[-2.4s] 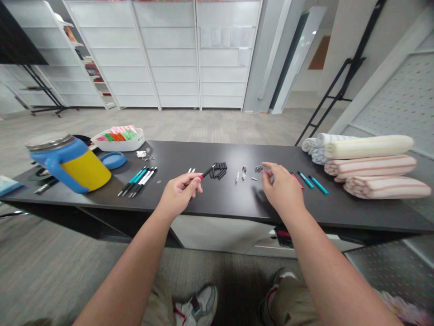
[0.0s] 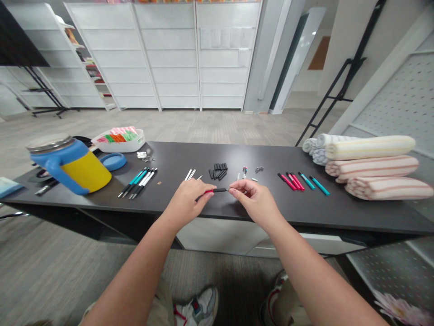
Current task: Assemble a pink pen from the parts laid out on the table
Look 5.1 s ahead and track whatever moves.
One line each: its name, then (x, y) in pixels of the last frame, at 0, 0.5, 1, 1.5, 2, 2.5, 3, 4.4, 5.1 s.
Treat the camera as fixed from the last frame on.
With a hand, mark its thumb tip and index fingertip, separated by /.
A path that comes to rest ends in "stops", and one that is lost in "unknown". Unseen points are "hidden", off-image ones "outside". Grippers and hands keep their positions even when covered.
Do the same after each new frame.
left hand: (212, 195)/(216, 190) (212, 196)/(216, 191) (213, 196)/(216, 191) (213, 195)/(215, 193) (211, 193)/(214, 191) (211, 194)/(216, 190) (212, 196)/(215, 193) (208, 189)/(208, 187) (208, 189)/(208, 187)
right hand: (229, 190)/(230, 190) (229, 193)/(228, 192) (227, 193)/(227, 197) (228, 191)/(229, 202) (226, 192)/(229, 200) (226, 193)/(231, 205) (225, 193)/(232, 205) (258, 176)/(248, 168) (253, 174)/(251, 171)

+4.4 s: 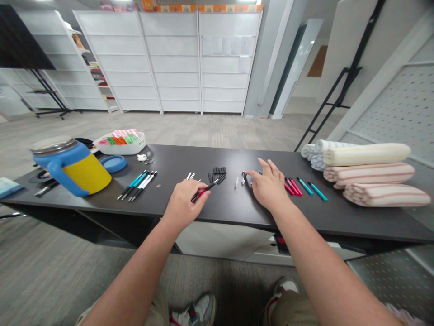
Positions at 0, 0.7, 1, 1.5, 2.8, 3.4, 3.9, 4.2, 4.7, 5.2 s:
small pen push button: hidden hidden hidden (251, 174) (229, 193) (227, 193) hidden hidden hidden hidden
left hand: (206, 193)/(206, 191) (206, 193)/(206, 191) (207, 193)/(207, 191) (206, 193)/(206, 191) (205, 186)/(201, 184) stops
right hand: (256, 181)/(247, 172) (252, 179)/(250, 176) (251, 180)/(250, 179) (253, 176)/(253, 176) (228, 194)/(230, 193) (225, 198)/(226, 195) (228, 193)/(224, 201) (226, 196)/(223, 202) (225, 198)/(223, 208) (227, 195)/(225, 205)

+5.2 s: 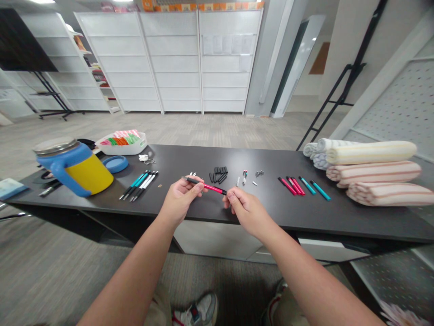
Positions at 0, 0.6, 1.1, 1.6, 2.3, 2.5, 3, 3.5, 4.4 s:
pink pen with black grip: (207, 186) (206, 185) (204, 186) (203, 187) (204, 189) (205, 191) (207, 193) (198, 184) (156, 181)
left hand: (204, 184)/(201, 183) (202, 183)/(200, 181) (202, 183)/(200, 182) (201, 183)/(201, 182) (202, 183)/(204, 183) (203, 184)/(205, 185) (205, 185)/(207, 188) (194, 178)/(196, 178) (156, 183)/(162, 177)
right hand: (229, 194)/(226, 205) (226, 197)/(226, 201) (227, 197)/(225, 204) (222, 203)/(220, 211) (218, 213)/(218, 218) (218, 215)/(220, 218) (216, 218)/(219, 221) (217, 213)/(217, 213) (218, 211)/(219, 217)

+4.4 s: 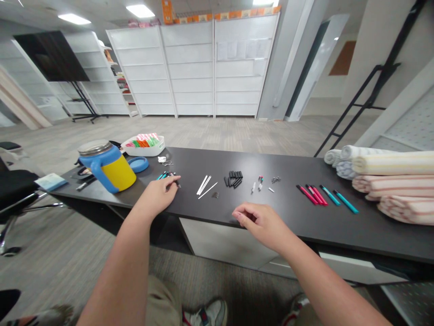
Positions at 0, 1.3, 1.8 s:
left hand: (176, 184)/(180, 178) (167, 190)/(164, 191) (166, 188)/(164, 191)

